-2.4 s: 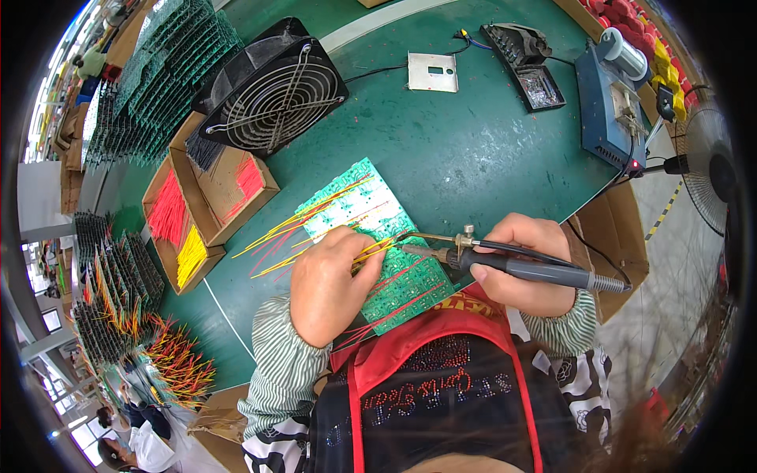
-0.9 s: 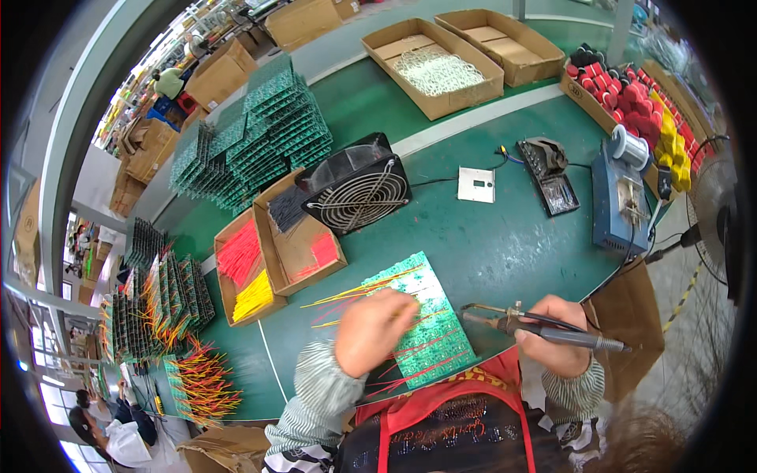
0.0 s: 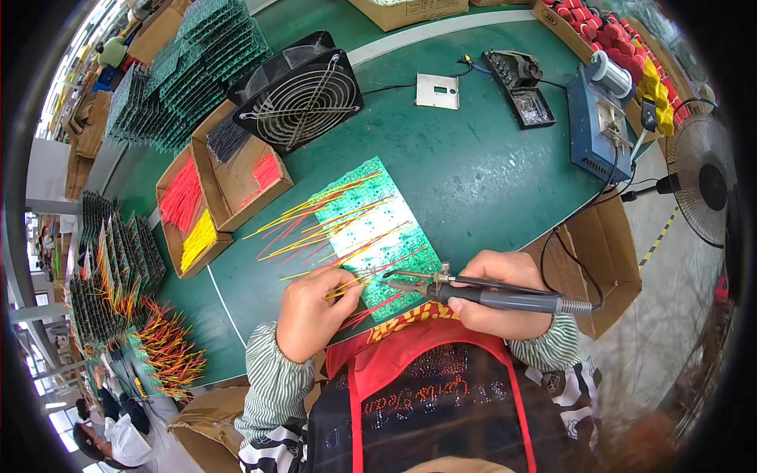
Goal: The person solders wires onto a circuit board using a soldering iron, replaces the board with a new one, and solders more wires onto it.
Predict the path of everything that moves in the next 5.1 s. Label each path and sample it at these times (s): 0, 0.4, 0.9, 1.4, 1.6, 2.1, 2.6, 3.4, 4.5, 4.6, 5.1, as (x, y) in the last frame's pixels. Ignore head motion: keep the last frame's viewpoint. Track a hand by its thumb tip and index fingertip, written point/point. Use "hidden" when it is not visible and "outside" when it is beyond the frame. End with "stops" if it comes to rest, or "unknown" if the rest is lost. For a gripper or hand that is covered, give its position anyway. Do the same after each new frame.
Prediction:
gray soldering iron with solder feed tube: (497, 298) (485, 290) (494, 289) (505, 287) (503, 285) (510, 283) (524, 279) (531, 276) (546, 277) (546, 287) (501, 322)
bunch of yellow wires: (345, 287) (345, 285) (331, 283) (366, 275) (367, 275) (343, 255) (379, 266) (342, 262) (398, 259) (362, 246) (363, 314)
left hand: (358, 288)/(350, 284) (355, 290)/(350, 288) (318, 287)/(313, 284) (375, 278)/(369, 273) (379, 277)/(373, 275) (339, 263)/(333, 260) (392, 269)/(386, 265) (362, 260)/(356, 257) (406, 262)/(400, 257) (364, 264)/(360, 259) (372, 315)/(368, 311)
right hand: (457, 304)/(468, 292) (444, 296)/(457, 285) (457, 292)/(470, 281) (472, 291)/(483, 279) (469, 288)/(480, 277) (479, 286)/(491, 274) (492, 283)/(504, 272) (500, 278)/(512, 267) (516, 279)/(525, 267) (516, 289)/(524, 277) (465, 327)/(476, 316)

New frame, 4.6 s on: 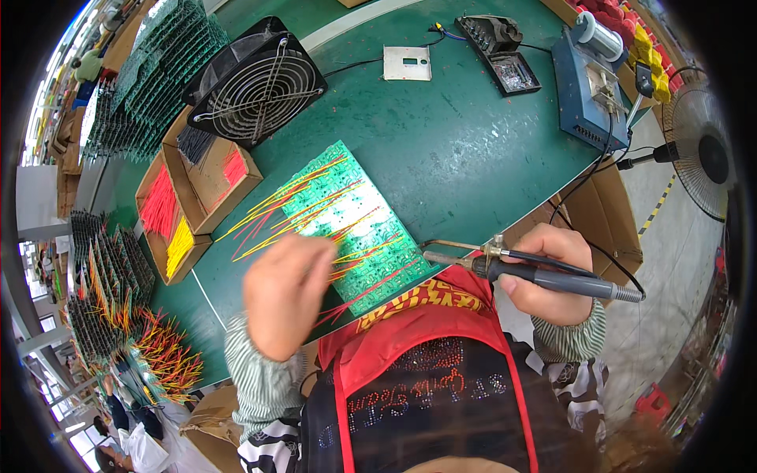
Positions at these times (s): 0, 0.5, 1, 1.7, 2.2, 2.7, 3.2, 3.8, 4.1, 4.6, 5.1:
gray soldering iron with solder feed tube: (537, 276) (487, 316) (481, 309) (476, 238) (429, 222) (409, 239) (394, 235) (491, 270) (513, 300) (497, 293) (506, 292)
bunch of yellow wires: (331, 240) (343, 310) (341, 309) hidden hidden hidden hidden hidden hidden hidden hidden
bunch of yellow wires: hidden hidden hidden hidden hidden (198, 212) (162, 218) (316, 277) (348, 291) stops
left hand: (336, 260)/(330, 255) (352, 310)/(348, 306) (352, 309)/(349, 305) (183, 241)/(179, 237) (196, 215)/(191, 215) (192, 211)/(190, 210) (169, 219)/(166, 219) (313, 290)/(309, 281) (357, 293)/(351, 290) (365, 286)/(357, 286) (361, 288)/(355, 287)
right hand: (502, 279)/(512, 264) (447, 323)/(459, 310) (444, 317)/(456, 303) (453, 241)/(461, 223) (423, 236)/(427, 213) (396, 250)/(399, 222) (381, 243)/(380, 216) (457, 276)/(474, 251) (477, 304)/(490, 286) (455, 297)/(468, 284) (470, 298)/(483, 282)

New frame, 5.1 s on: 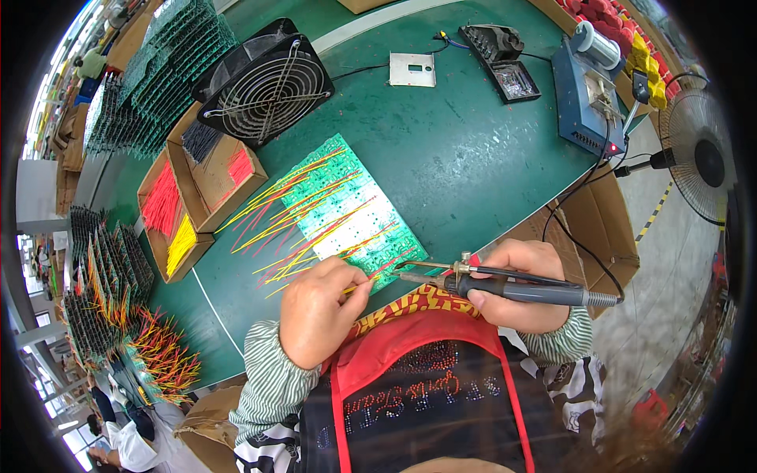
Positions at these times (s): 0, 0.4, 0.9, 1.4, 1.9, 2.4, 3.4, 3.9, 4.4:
gray soldering iron with solder feed tube: (509, 289) (521, 282) (524, 278) (536, 270) (537, 270) (528, 238) (471, 163) (493, 170) (508, 177)
bunch of yellow wires: (355, 286) (371, 277) (372, 276) (395, 259) (397, 261) (349, 294) stops
left hand: (365, 286)/(359, 284) (384, 276)/(377, 275) (383, 275)/(378, 274) (399, 262)/(393, 260) (404, 265)/(396, 264) (293, 304)/(291, 302) (229, 128)/(230, 126) (230, 138)/(230, 139) (227, 145)/(223, 143)
right hand: (473, 294)/(486, 279) (485, 283)/(497, 271) (488, 283)/(500, 270) (504, 272)/(515, 260) (503, 273)/(515, 260) (496, 239)/(507, 226) (472, 161)/(484, 173) (485, 173)/(490, 172) (496, 178)/(504, 176)

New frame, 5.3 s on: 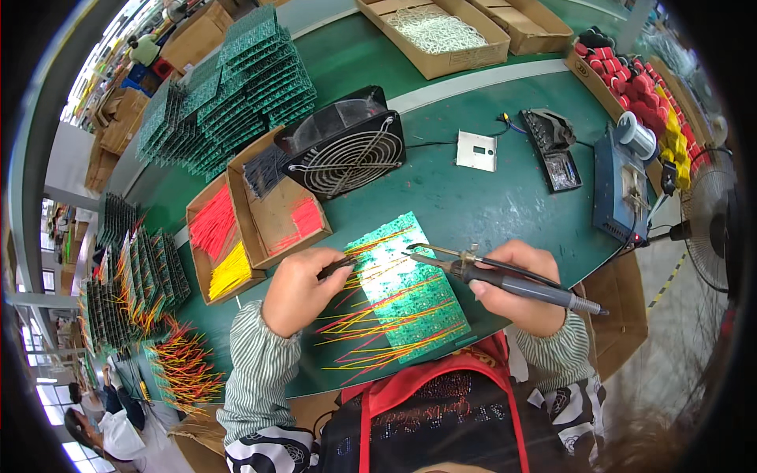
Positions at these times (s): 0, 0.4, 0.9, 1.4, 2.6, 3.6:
gray soldering iron with solder feed tube: (506, 281) (479, 273) (464, 266) (476, 264) (491, 260) (498, 256)
bunch of black wires: (335, 266) (339, 262) (340, 261) (339, 261) (354, 255) (380, 245)
left hand: (347, 273)/(342, 264) (352, 270)/(343, 264) (353, 269)/(346, 267) (353, 270)/(345, 266) (357, 257)/(353, 251) (387, 251)/(380, 242)
right hand: (476, 287)/(484, 271) (438, 277)/(450, 265) (425, 271)/(439, 261) (439, 270)/(449, 258) (455, 263)/(467, 253) (464, 258)/(475, 250)

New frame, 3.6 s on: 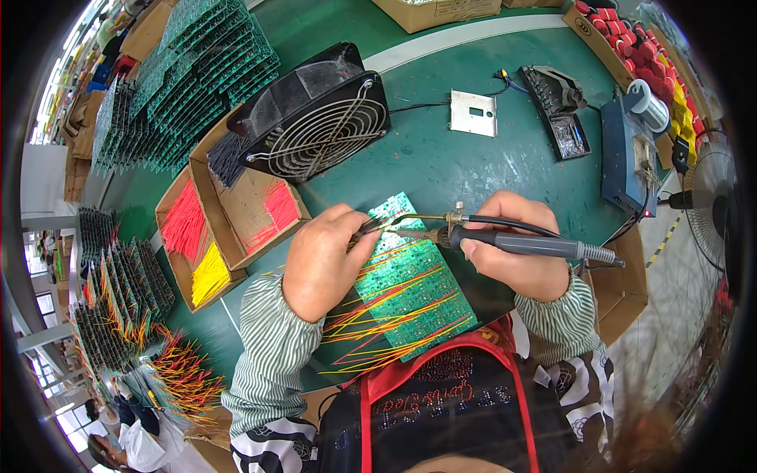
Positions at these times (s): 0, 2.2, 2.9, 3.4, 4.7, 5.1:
gray soldering iron with solder feed tube: (506, 241) (486, 291) (495, 287) (508, 285) (524, 275) (525, 272)
bunch of black wires: (364, 231) (338, 287) (338, 282) (358, 274) (380, 260) (381, 258)
left hand: (373, 237)/(364, 225) (350, 289)/(342, 282) (341, 287)/(336, 279) (366, 280)/(357, 272) (387, 266)/(379, 259) (388, 265)/(380, 259)
right hand: (467, 246)/(478, 234) (448, 298)/(461, 284) (454, 294)/(468, 280) (468, 289)/(479, 276) (488, 278)/(498, 265) (488, 275)/(499, 262)

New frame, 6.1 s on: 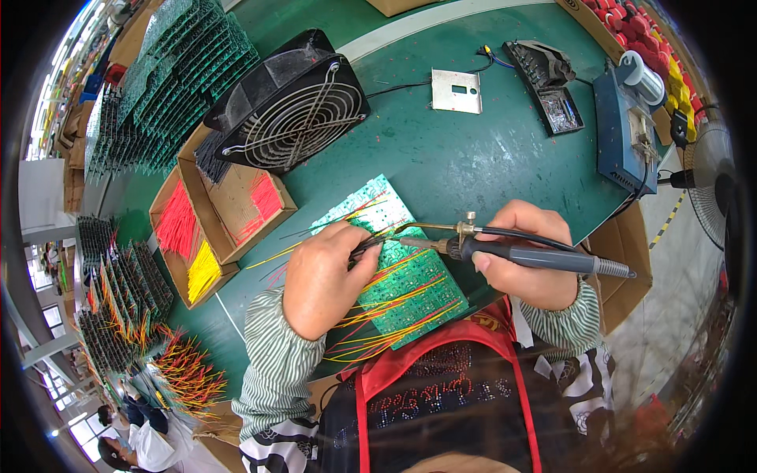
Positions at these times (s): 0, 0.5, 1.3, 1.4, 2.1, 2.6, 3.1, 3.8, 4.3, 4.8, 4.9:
gray soldering iron with solder feed tube: (517, 253) (536, 246) (544, 252) (547, 261) (487, 305) (488, 303) (507, 300) (505, 293) (530, 290) stops
bunch of black wires: (367, 245) (357, 233) (383, 233) (364, 239) (338, 298) (340, 296) (285, 285) (360, 284) (366, 278) (378, 272) (381, 271)
left hand: (373, 250)/(363, 244) (355, 230)/(346, 224) (387, 242)/(378, 233) (366, 244)/(358, 235) (352, 300)/(343, 296) (354, 299)/(346, 294) (301, 286)/(290, 282) (369, 289)/(361, 283) (363, 279)/(354, 274) unknown
right hand: (476, 258)/(489, 244) (499, 249)/(509, 238) (506, 255)/(517, 240) (508, 265)/(520, 248) (447, 311)/(461, 296) (447, 309)/(461, 295) (468, 305)/(481, 292) (469, 298)/(483, 284) (491, 292)/(504, 279) stops

